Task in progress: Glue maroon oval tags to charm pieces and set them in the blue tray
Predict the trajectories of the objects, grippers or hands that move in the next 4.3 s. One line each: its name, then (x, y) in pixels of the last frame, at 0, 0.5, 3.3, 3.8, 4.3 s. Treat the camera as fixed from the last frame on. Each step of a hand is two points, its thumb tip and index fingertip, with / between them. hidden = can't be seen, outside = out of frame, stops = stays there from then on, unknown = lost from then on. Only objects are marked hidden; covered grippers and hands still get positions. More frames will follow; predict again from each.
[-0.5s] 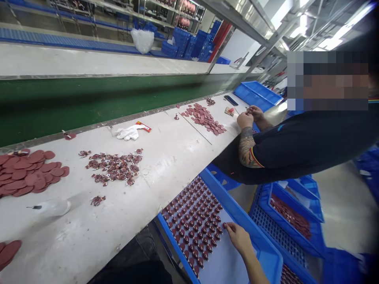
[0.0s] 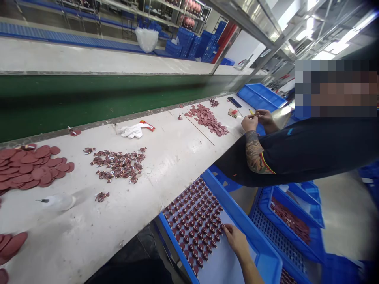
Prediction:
clear glue bottle with needle tip: (59, 202) (59, 202) hidden hidden (80, 214)
right hand: (221, 223)/(223, 223) (162, 199)/(160, 202) unknown

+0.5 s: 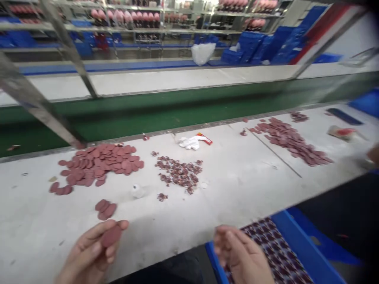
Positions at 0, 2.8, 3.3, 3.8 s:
clear glue bottle with needle tip: (139, 191) hidden hidden (167, 213)
maroon oval tag: hidden (115, 257) (115, 256) (105, 261)

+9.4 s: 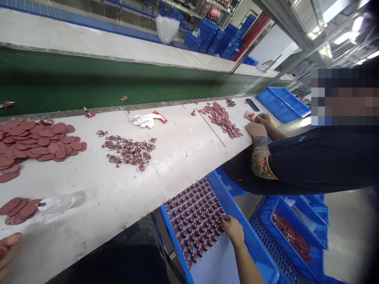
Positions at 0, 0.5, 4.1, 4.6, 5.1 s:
clear glue bottle with needle tip: (58, 204) (58, 204) hidden hidden (87, 184)
maroon oval tag: hidden (13, 245) (18, 257) (21, 256) (18, 252)
right hand: (221, 214)/(223, 213) (179, 189)/(179, 189) unknown

